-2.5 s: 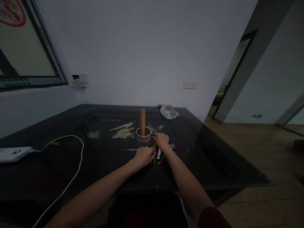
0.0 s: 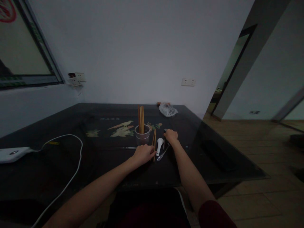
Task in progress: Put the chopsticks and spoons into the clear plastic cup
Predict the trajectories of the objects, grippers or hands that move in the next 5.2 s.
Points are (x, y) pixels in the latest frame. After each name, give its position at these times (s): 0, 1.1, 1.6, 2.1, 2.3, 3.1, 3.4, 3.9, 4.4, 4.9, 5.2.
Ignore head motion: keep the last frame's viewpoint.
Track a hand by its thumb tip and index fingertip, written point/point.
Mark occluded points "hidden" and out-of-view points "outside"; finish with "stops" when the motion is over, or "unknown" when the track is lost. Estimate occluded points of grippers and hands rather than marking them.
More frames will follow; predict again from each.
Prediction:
bunch of wooden chopsticks: (154, 144) (154, 145) (152, 145) (152, 144) (152, 145) (157, 132) (156, 126) (156, 129) stops
left hand: (156, 152)/(151, 154) (156, 152)/(150, 154) (153, 153)/(148, 154) (152, 153)/(147, 154) (152, 153)/(147, 154) (154, 148)/(150, 148) (155, 146)/(151, 146) (154, 142)/(154, 140) (154, 142)/(154, 142) (154, 142)/(153, 143) (154, 142)/(153, 138)
right hand: (165, 134)/(167, 134) (160, 131)/(162, 132) (151, 135)/(156, 135) (152, 136)/(155, 136) (152, 136)/(155, 136) (156, 125)/(156, 126) (154, 124)/(154, 124) (154, 129)/(154, 129) stops

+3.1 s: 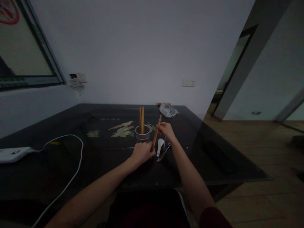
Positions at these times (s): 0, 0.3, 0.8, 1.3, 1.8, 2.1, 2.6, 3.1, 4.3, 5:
bunch of wooden chopsticks: (157, 132) (156, 126) (156, 130) (155, 130) (155, 131) (155, 130) (155, 132) (156, 122) (145, 120) (146, 120)
left hand: (154, 149)/(150, 148) (155, 147)/(152, 146) (154, 142)/(154, 140) (154, 142)/(154, 143) (154, 143)/(153, 144) (154, 142)/(153, 139) (140, 133)/(132, 121) unknown
right hand: (156, 125)/(156, 126) (154, 124)/(154, 124) (154, 129)/(154, 130) (154, 129)/(154, 129) (154, 130)/(155, 129) (154, 129)/(155, 130) (153, 129)/(155, 129) (157, 116)/(158, 116) (144, 118)/(146, 119) (144, 119)/(147, 119)

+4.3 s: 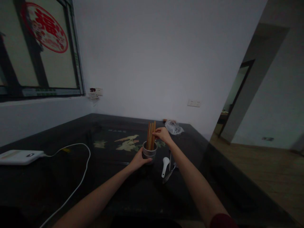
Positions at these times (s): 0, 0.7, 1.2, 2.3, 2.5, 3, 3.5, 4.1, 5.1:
right hand: (152, 134)/(154, 134) (152, 134)/(154, 135) (152, 134)/(154, 135) (150, 136)/(152, 136) (150, 136)/(152, 136) (152, 136)/(153, 136) (152, 136)/(153, 136) (163, 141)/(162, 143) (169, 153)/(168, 155)

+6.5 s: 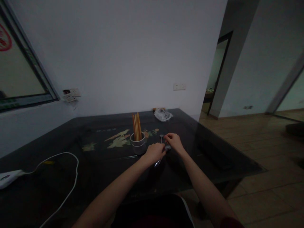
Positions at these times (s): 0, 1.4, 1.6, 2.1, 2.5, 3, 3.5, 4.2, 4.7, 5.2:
pair of metal spoons: (161, 157) (152, 144) (129, 128) (127, 129) (132, 130) (134, 133) stops
left hand: (165, 152)/(164, 151) (155, 141)/(152, 144) (130, 124)/(130, 126) (126, 126)/(127, 127) (133, 129)/(133, 130) (135, 131)/(135, 131) (134, 133)/(134, 135) (132, 132)/(132, 133) (131, 132)/(130, 129) (130, 130)/(128, 127)
right hand: (165, 137)/(164, 139) (168, 139)/(168, 142) (162, 138)/(162, 141) (148, 130)/(148, 128) (138, 145)/(141, 133) (138, 147)/(141, 133) stops

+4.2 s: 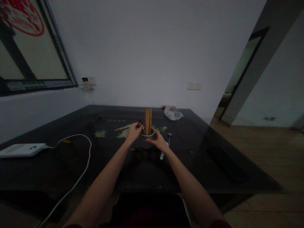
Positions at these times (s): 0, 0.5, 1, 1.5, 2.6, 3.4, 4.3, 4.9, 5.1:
slim round-bowled metal spoon: (169, 140) (169, 140) (169, 140) (169, 140) (168, 144) (170, 142) (166, 128) (154, 120) (150, 123)
left hand: (143, 126)/(142, 127) (142, 125)/(141, 123) (141, 124)/(139, 121) (138, 122)/(137, 118) (150, 153)/(151, 155) (150, 152)/(150, 154) (142, 142)/(141, 133) (148, 143)/(145, 132) (148, 142)/(146, 133)
right hand: (147, 141)/(150, 129) (146, 141)/(151, 128) (147, 142)/(151, 128) (153, 132)/(157, 124) (168, 137)/(170, 138) (171, 137)/(171, 138) (167, 121)/(167, 124) (154, 114)/(155, 118) (149, 120)/(151, 124)

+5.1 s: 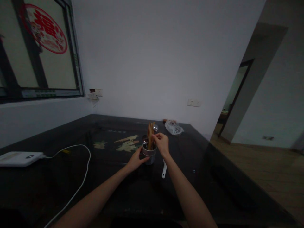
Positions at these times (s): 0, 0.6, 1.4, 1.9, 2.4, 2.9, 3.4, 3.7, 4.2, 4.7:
left hand: (149, 157)/(147, 147) (149, 157)/(147, 148) (149, 158)/(147, 148) (149, 158)/(146, 147) (149, 158)/(147, 148) (148, 157)/(146, 146) (141, 147)/(138, 142) (148, 155)/(148, 156) (169, 163)/(169, 162) (168, 167)/(167, 160)
right hand: (152, 134)/(154, 138) (149, 140)/(151, 143) (153, 138)/(154, 141) (168, 142)/(166, 148) (168, 150)/(168, 155) (168, 150)/(167, 155) (168, 150)/(167, 155) (170, 150)/(169, 155) stops

